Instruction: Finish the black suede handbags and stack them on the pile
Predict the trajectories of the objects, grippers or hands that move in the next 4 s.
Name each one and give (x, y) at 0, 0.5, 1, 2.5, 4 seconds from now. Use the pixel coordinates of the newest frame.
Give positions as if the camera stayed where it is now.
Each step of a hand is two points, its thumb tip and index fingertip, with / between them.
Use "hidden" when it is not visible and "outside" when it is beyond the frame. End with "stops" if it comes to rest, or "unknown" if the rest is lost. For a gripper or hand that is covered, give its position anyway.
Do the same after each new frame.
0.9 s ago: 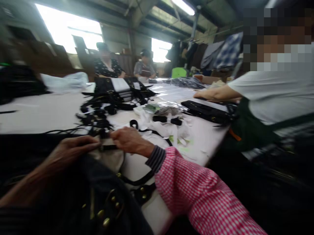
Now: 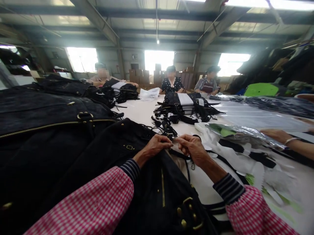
black suede handbag: (150, 186) (151, 189) (154, 183) (154, 175) (144, 204)
left hand: (173, 145)/(172, 147) (173, 148)/(173, 150) (173, 149)/(174, 150) (173, 149)/(174, 152) (159, 138)/(161, 146)
right hand: (176, 138)/(178, 143) (173, 144)/(176, 148) (174, 147)/(175, 150) (175, 149)/(176, 149) (196, 140)/(197, 132)

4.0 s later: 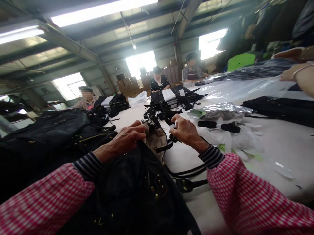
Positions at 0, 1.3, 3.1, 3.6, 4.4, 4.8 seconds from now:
black suede handbag: (135, 193) (138, 181) (150, 175) (135, 176) (135, 181) (137, 177)
left hand: (137, 138)/(140, 144) (145, 136)/(149, 139) (153, 121)/(151, 121) outside/(190, 220) (188, 213)/(186, 214) (196, 219)/(190, 197)

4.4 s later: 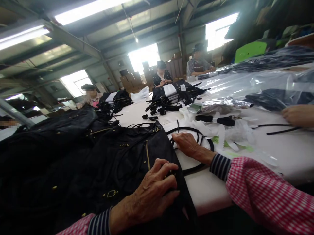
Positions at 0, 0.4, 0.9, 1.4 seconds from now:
left hand: (177, 191)/(176, 191) (182, 194)/(180, 179) (185, 180)/(175, 174) (184, 187)/(178, 178)
right hand: (179, 139)/(174, 139) (180, 145)/(175, 143) (176, 150)/(180, 153) (177, 145)/(178, 146)

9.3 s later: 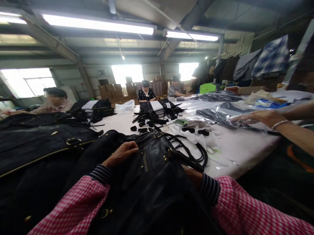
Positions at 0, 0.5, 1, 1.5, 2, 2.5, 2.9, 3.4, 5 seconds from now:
black suede handbag: (145, 180) (145, 174) (150, 176) (146, 170) (149, 187) (150, 170) (151, 162) (151, 158) (150, 171)
left hand: (141, 148)/(138, 152) (133, 139)/(130, 142) (144, 155)/(142, 156) (128, 98)/(126, 99) (159, 127)/(154, 128) (159, 128)/(156, 131) (153, 125)/(150, 126) unknown

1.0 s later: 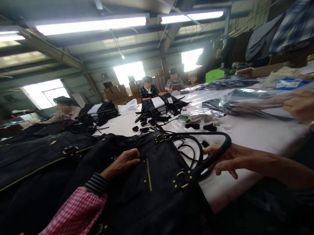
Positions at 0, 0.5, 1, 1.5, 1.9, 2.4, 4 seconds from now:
black suede handbag: (145, 186) (134, 184) (147, 195) (148, 176) (152, 165) (151, 161) (147, 178)
left hand: (141, 160)/(139, 160) (102, 101)/(103, 103) (155, 127)/(151, 129) (158, 127)/(155, 130) (151, 124)/(148, 126) unknown
right hand: (218, 164)/(205, 154) outside (166, 148)/(169, 150) (158, 158)/(159, 158) (157, 125)/(156, 124) (150, 124)/(149, 126) (202, 173)/(202, 177)

